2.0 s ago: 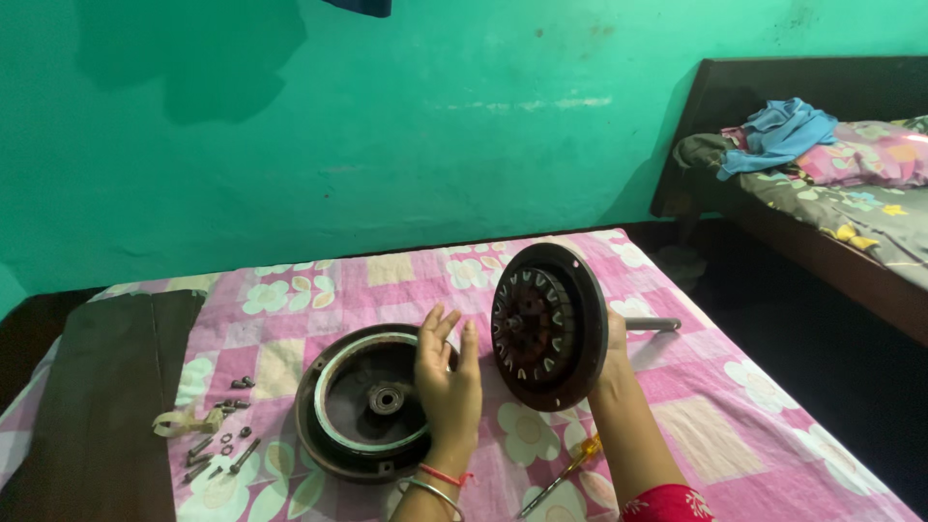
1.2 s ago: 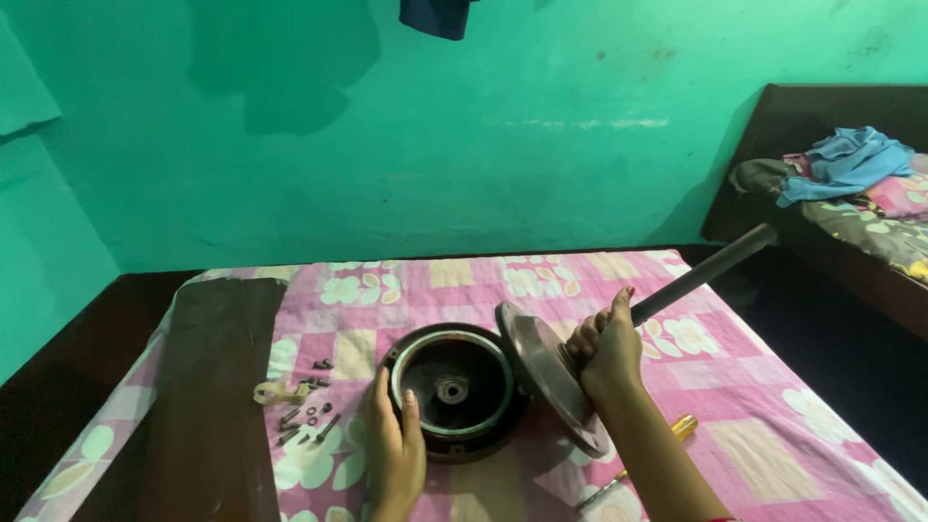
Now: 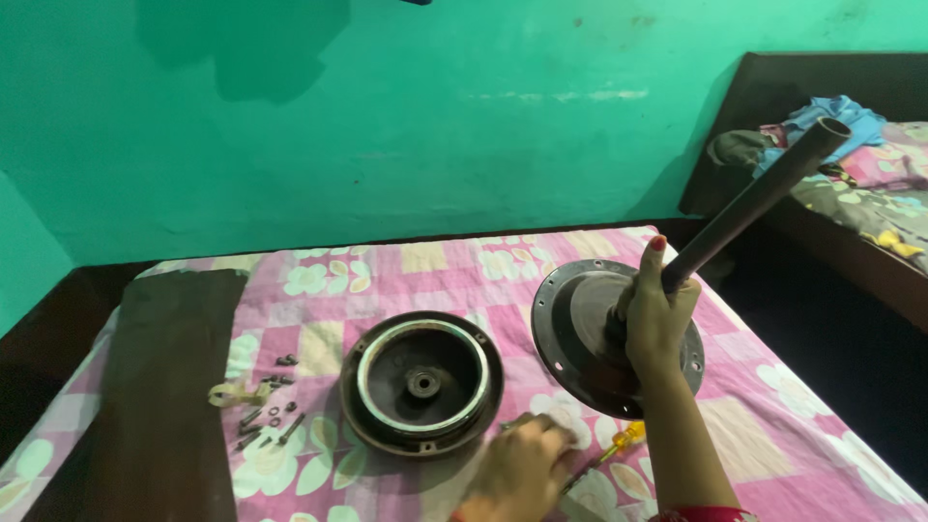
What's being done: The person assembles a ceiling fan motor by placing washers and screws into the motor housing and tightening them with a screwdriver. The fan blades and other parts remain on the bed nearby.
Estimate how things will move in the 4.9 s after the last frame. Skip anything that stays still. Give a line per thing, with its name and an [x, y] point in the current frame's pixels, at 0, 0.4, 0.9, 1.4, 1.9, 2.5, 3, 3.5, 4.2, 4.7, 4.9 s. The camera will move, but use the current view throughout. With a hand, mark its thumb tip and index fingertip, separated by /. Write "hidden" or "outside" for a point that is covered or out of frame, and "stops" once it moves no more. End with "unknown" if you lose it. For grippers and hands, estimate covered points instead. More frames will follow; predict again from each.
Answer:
dark motor cover with rod: [621, 326] [651, 330] [626, 331] [557, 334] [431, 345] [411, 357] [412, 354] [391, 333] [379, 343] [376, 341] [387, 334]
yellow-handled screwdriver: [610, 451] [624, 428] [553, 275] [518, 303] [366, 317] [344, 355] [347, 357] [374, 359] [400, 369] [426, 355] [402, 349]
left hand: [570, 454]/[569, 441] [599, 452]/[599, 432] [557, 298]/[542, 276] [522, 329]/[511, 276] [415, 351]/[401, 254] [402, 380]/[383, 300] [409, 384]/[388, 300] [418, 388]/[375, 298] [442, 400]/[419, 363] [452, 393]/[440, 354] [437, 383]/[412, 347]
right hand: [658, 241]/[652, 294] [685, 242]/[673, 295] [660, 236]/[655, 290] [585, 239]/[579, 296] [462, 250]/[464, 300] [439, 264]/[444, 309] [430, 265]/[437, 310] [426, 274]/[441, 309] [393, 287]/[409, 312] [388, 296]/[409, 321] [392, 288]/[411, 322]

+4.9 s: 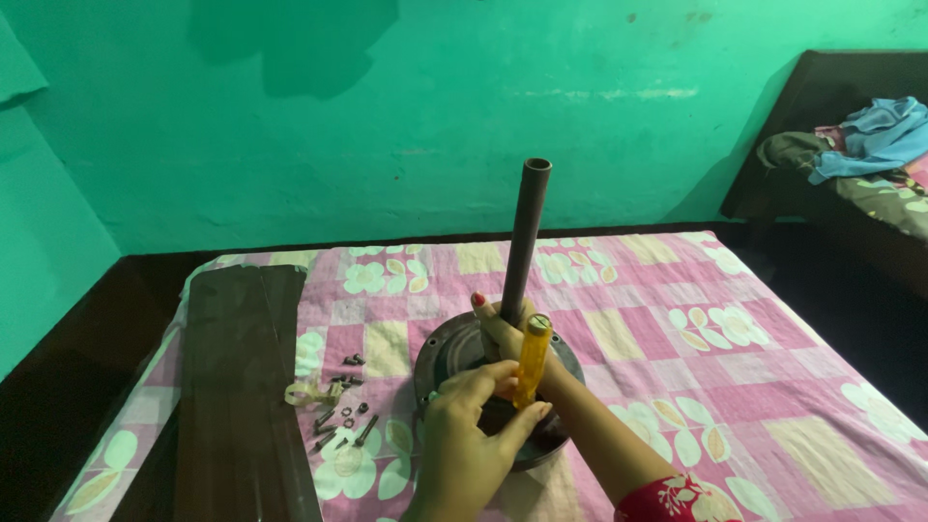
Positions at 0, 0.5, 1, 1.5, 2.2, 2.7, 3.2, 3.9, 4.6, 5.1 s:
dark motor cover with rod: [490, 352] [494, 364] [511, 382] [519, 378] [516, 380] [519, 373] [500, 359] stops
yellow-handled screwdriver: [529, 374] [530, 370] [515, 366] [528, 355] hidden hidden hidden [465, 467] [478, 508] [452, 504]
left hand: [542, 406]/[514, 367] [547, 411]/[529, 373] [576, 391]/[558, 373] [574, 324]/[563, 396] [561, 334]/[553, 408] [512, 338]/[518, 413] [537, 337]/[534, 411] outside outside [272, 403]/[267, 407]
right hand: [477, 302]/[496, 337] [509, 338]/[506, 320] [534, 483]/[583, 348] [536, 488]/[601, 349] [525, 482]/[564, 369] [544, 493]/[513, 441] [529, 481]/[520, 451] [533, 479]/[532, 462] [523, 492]/[517, 456] [390, 444]/[388, 429]

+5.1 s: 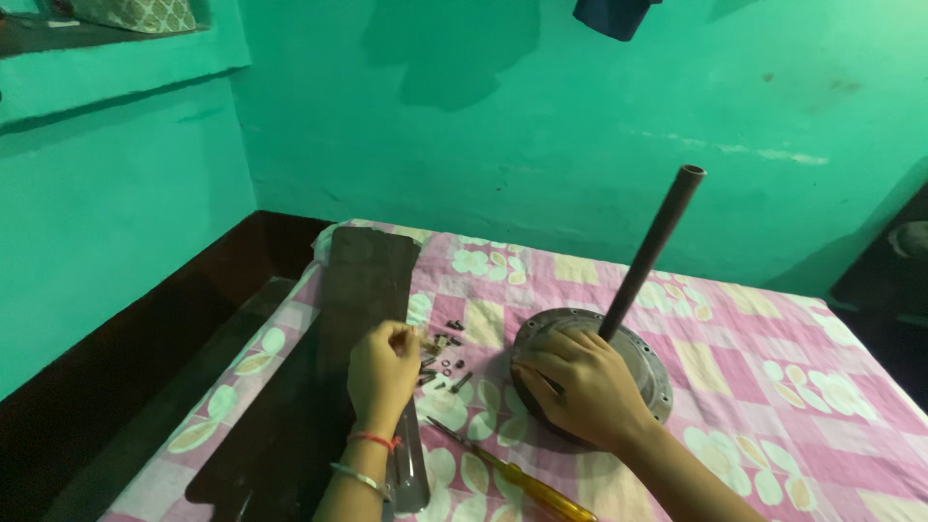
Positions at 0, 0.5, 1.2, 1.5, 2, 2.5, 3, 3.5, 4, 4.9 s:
left hand: [416, 331]/[410, 333] [420, 353]/[415, 350] [420, 365]/[424, 347] [427, 374]/[431, 348] [474, 376]/[468, 362] [551, 428]/[549, 367] [573, 429]/[581, 388] [552, 444]/[606, 422] [551, 451]/[615, 427] [552, 452]/[616, 425]
right hand: [521, 373]/[521, 361] [452, 351]/[455, 348] [444, 361]/[446, 358] [451, 349]/[444, 344] [611, 402]/[609, 386] [621, 431]/[625, 405] [618, 445]/[624, 411] [633, 446]/[670, 368] [624, 449]/[663, 372] [623, 452]/[669, 373]

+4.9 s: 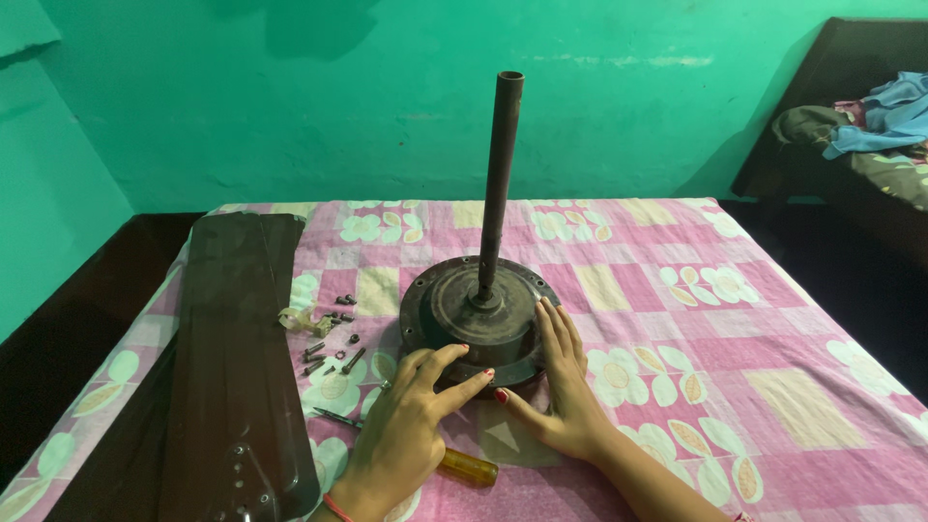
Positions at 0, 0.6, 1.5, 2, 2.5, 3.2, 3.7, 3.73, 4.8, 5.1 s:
small dark screw: hidden hidden [309, 344] [309, 347] [301, 338] [479, 328] [501, 346] [501, 346] [497, 358] [498, 357]
left hand: [427, 418]/[488, 374] [336, 339]/[341, 314] [312, 352]/[302, 346] [310, 351]/[305, 349] [312, 333]/[306, 321] [480, 326]/[477, 313] [499, 348]/[497, 337] [500, 349]/[499, 337] [495, 361]/[491, 352] [495, 361]/[491, 351]
right hand: [505, 397]/[540, 306] [485, 394]/[513, 307] [349, 418]/[342, 409] [346, 428]/[342, 420] [394, 397]/[388, 381] [516, 345]/[507, 333] [509, 364]/[501, 350] stops

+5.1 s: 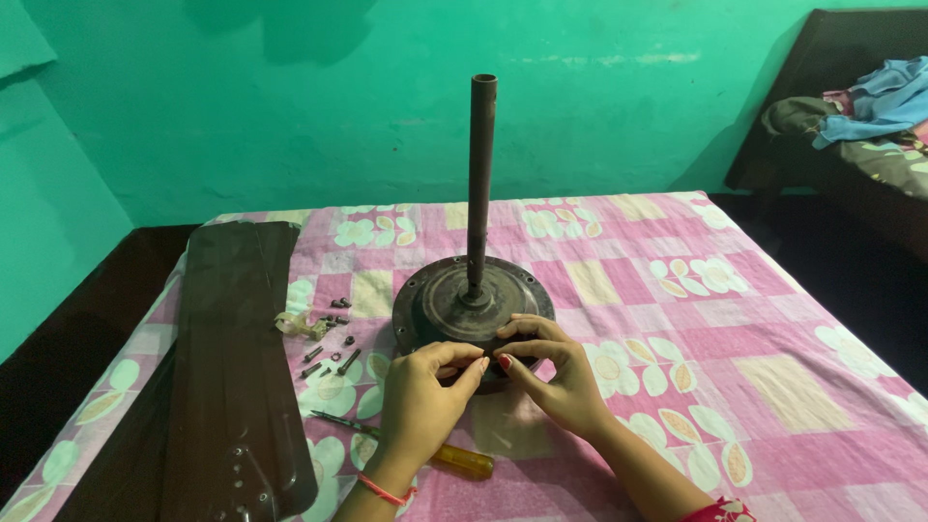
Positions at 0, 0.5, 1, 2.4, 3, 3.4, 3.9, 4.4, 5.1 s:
yellow-handled screwdriver: [438, 454] [438, 454] [438, 454] [416, 276] [464, 256] [473, 252] [471, 254] [475, 247] [483, 244]
left hand: [484, 362]/[480, 353] [483, 365]/[481, 354] [481, 367]/[486, 357] [429, 299]/[421, 264] [478, 274]/[461, 242] [484, 269]/[446, 201] [495, 259]/[458, 188] [499, 239]/[470, 181] [507, 242]/[484, 172]
right hand: [503, 363]/[496, 352] [504, 364]/[495, 351] [504, 365]/[495, 353] [486, 382]/[479, 356] stops

